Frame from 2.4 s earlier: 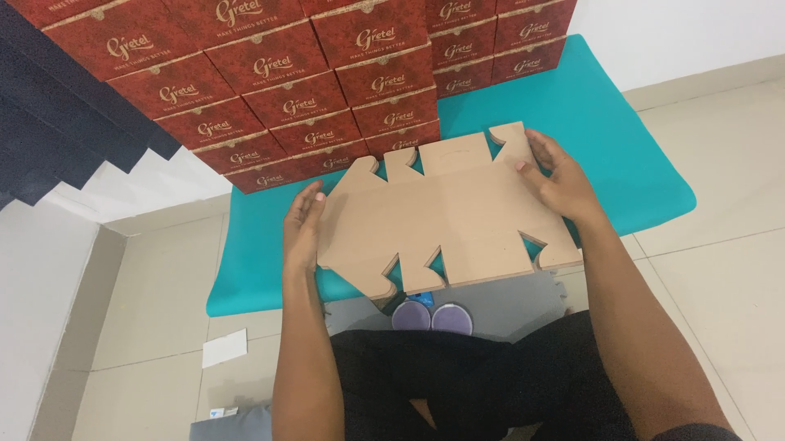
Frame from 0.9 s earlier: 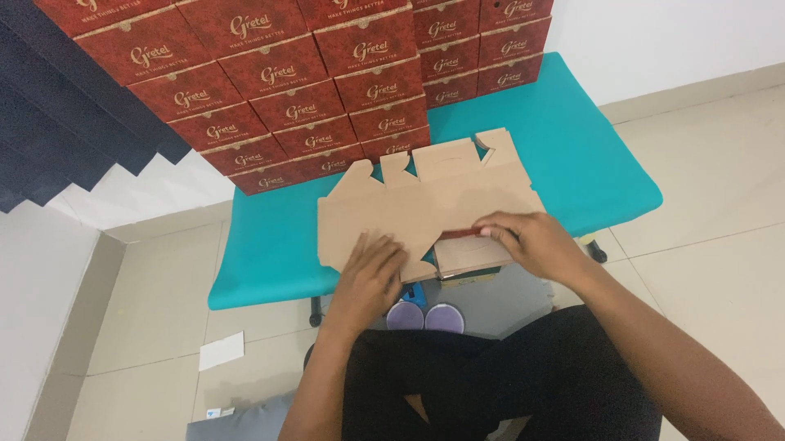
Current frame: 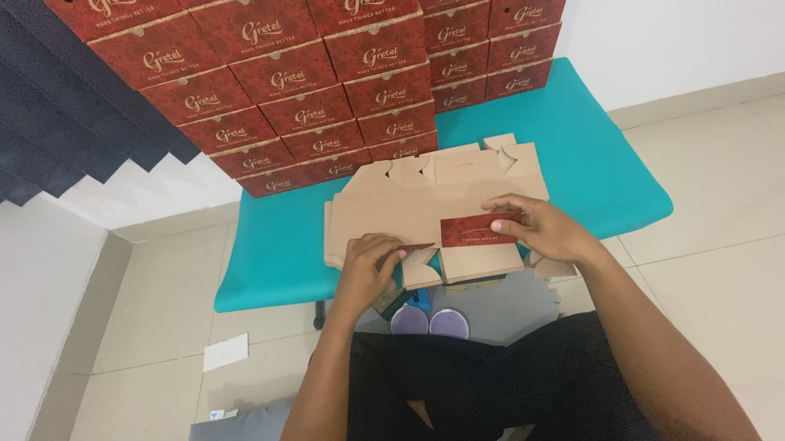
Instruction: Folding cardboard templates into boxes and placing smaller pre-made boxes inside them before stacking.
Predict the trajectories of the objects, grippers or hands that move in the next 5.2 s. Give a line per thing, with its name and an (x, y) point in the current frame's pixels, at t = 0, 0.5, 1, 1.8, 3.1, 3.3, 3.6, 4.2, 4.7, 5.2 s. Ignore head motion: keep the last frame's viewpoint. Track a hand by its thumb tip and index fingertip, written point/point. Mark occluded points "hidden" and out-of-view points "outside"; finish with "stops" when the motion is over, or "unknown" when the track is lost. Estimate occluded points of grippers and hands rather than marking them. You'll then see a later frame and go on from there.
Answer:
left hand: (403, 252)/(404, 250) (434, 232)/(431, 230) (445, 235)/(445, 230) (449, 234)/(452, 235) (473, 274)/(475, 256) (434, 276)/(442, 271) (406, 281)/(414, 274) (404, 250)/(405, 244) (432, 233)/(429, 212) (433, 237)/(434, 224)
right hand: (498, 223)/(489, 213) (481, 227)/(473, 228) (524, 290)/(502, 228) (467, 238)/(463, 237) (472, 209)/(449, 197) (514, 276)/(480, 251) (489, 255)/(472, 248) (477, 223)/(471, 231) (465, 220)/(456, 227) (523, 249)/(488, 238)

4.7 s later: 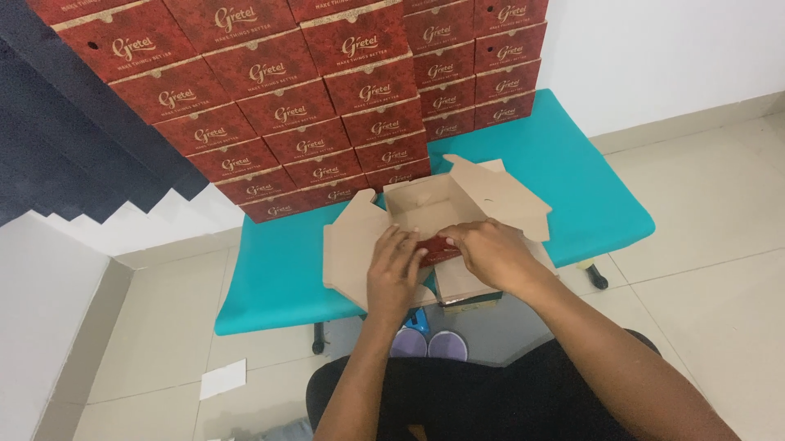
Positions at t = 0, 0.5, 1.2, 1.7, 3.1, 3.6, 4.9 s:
red and tan cardboard box folded from a flat template: (439, 216) (441, 224) (444, 221) (444, 220) (451, 242) (452, 239) (447, 235)
left hand: (425, 251)/(421, 230) (426, 254)/(427, 242) (440, 254)/(443, 247) (442, 256)/(438, 250) (410, 237)/(403, 225) (426, 258)/(401, 224) (417, 249)/(403, 229)
right hand: (455, 238)/(447, 244) (510, 263)/(477, 254) (473, 234)/(464, 235) (477, 245)/(467, 242) (499, 222)/(497, 200) (497, 242)/(499, 206) (483, 251)/(480, 222)

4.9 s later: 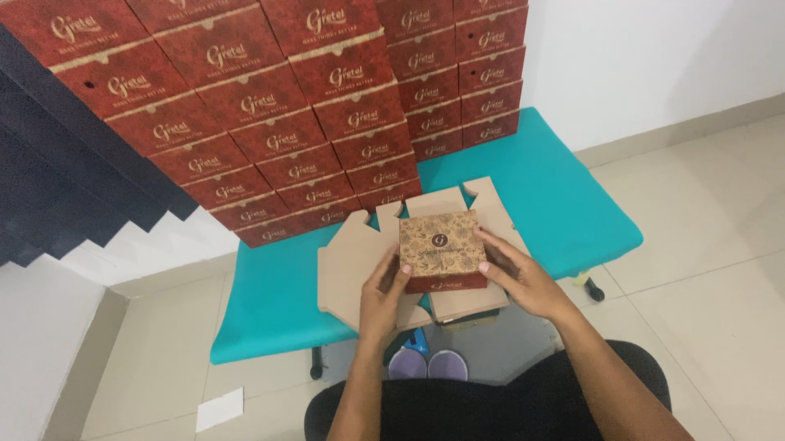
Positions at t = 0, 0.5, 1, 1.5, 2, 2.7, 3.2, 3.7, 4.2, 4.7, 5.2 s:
red and tan cardboard box folded from a flat template: (442, 251) (482, 157) (444, 159) (443, 159) (450, 161) stops
red and tan cardboard box folded from a flat template: hidden (435, 261) (435, 261) (435, 261) (435, 261) (428, 266) (420, 266) (432, 251) stops
left hand: (413, 266)/(399, 245) (455, 176)/(436, 161) (465, 228)/(442, 208) (464, 228)/(440, 212) (453, 231)/(429, 204) (408, 316)/(408, 314) (424, 333)/(418, 271) (430, 282)/(443, 279) (443, 283)/(460, 276) (452, 279)/(465, 270) (449, 295)/(443, 262)
right hand: (478, 265)/(474, 236) (512, 152)/(520, 133) (462, 149)/(471, 139) (461, 148)/(470, 137) (477, 169)/(486, 152) (540, 290)/(532, 288) (525, 235)/(520, 225) (515, 265)/(504, 258) (500, 257)/(493, 251) (500, 261)/(493, 254) (490, 272)/(477, 265)

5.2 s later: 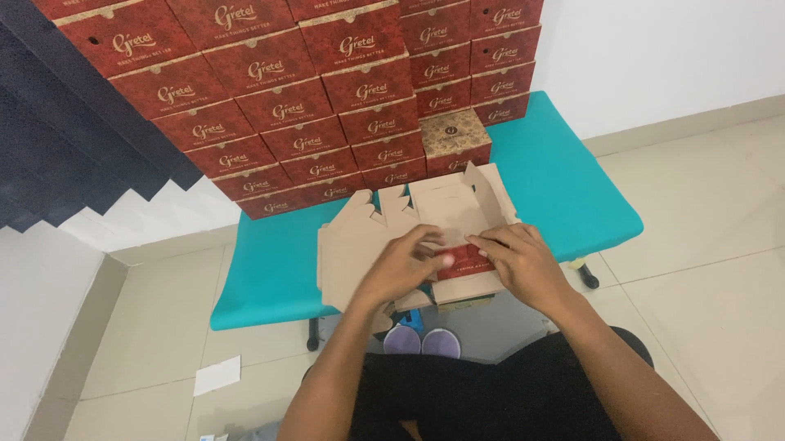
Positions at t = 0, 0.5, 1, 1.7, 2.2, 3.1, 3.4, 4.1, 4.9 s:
red and tan cardboard box folded from a flat template: (432, 225) (424, 229) (424, 226) (433, 230) (434, 230) (438, 223) (451, 223) (464, 220) (444, 228)
left hand: (445, 272)/(441, 241) (398, 308)/(402, 273) (395, 277)/(400, 270) (436, 259)/(439, 255) (441, 259)/(440, 256) (449, 269)/(455, 250) (483, 295)/(458, 257) (422, 269)/(443, 233) (399, 270)/(399, 267)
right hand: (486, 253)/(474, 245) (489, 245)/(479, 246) (493, 239)/(485, 239) (476, 251)/(472, 250) (479, 253)/(476, 261) (476, 258)/(465, 254) (493, 274)/(475, 251) (457, 270)/(448, 255) (467, 294)/(451, 270)

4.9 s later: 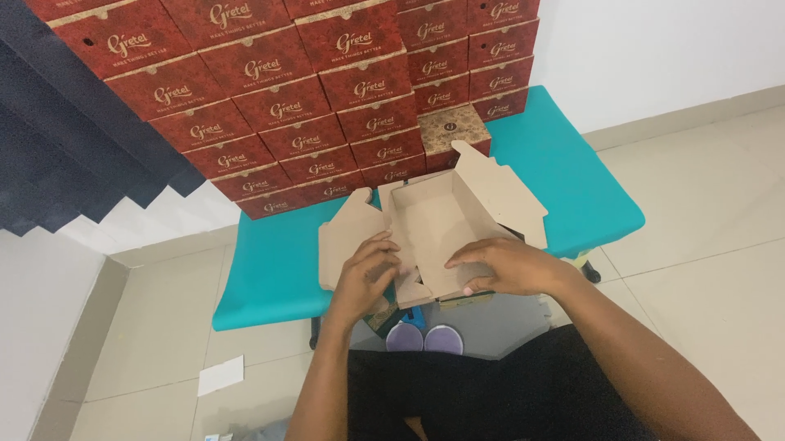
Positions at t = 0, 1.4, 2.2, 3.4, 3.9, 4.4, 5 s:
left hand: (399, 269)/(399, 266) (412, 242)/(408, 242) (414, 241)/(409, 240) (431, 250)/(435, 248) (442, 254)/(444, 251) (448, 256)/(448, 253) (392, 209)/(379, 199)
right hand: (468, 292)/(452, 268) (467, 235)/(457, 235) (461, 233)/(453, 239) (536, 279)/(491, 265) (492, 238)/(491, 240) (474, 249)/(469, 246) (505, 229)/(502, 204)

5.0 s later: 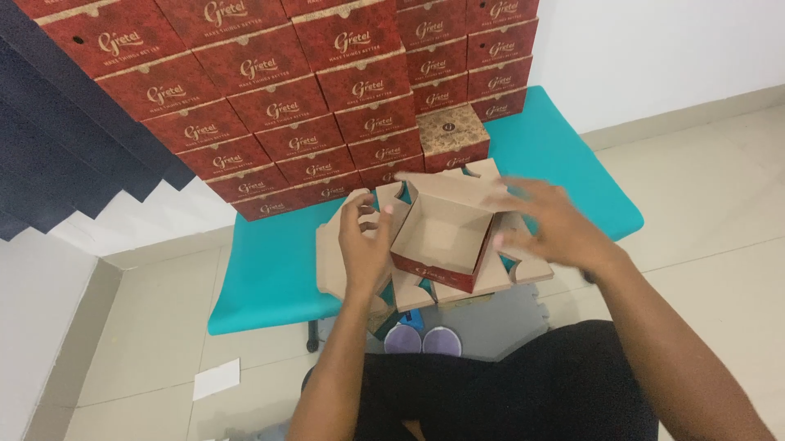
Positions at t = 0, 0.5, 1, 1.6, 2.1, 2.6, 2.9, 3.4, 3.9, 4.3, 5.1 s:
red and tan cardboard box folded from a flat template: (445, 233) (440, 223) (450, 239) (447, 233) (448, 241) (450, 241) (449, 236) (443, 234) (441, 232) (436, 226) (449, 112)
left hand: (390, 210)/(376, 200) (379, 159)/(367, 153) (407, 234)/(394, 222) (401, 222)/(393, 216) (399, 255)/(401, 240) (419, 251)/(403, 213) (419, 263)/(419, 235) (415, 260)/(421, 243) (418, 268)/(420, 251) (411, 262)/(405, 236) (433, 143)/(426, 130)
right hand: (504, 229)/(500, 204) (513, 176)/(521, 143) (491, 226)/(490, 198) (493, 211)/(494, 192) (493, 236)/(493, 211) (492, 231)/(493, 199) (492, 232)/(481, 208) (483, 247)/(474, 230) (478, 259)/(472, 237) (481, 248)/(471, 232) (489, 108)/(477, 103)

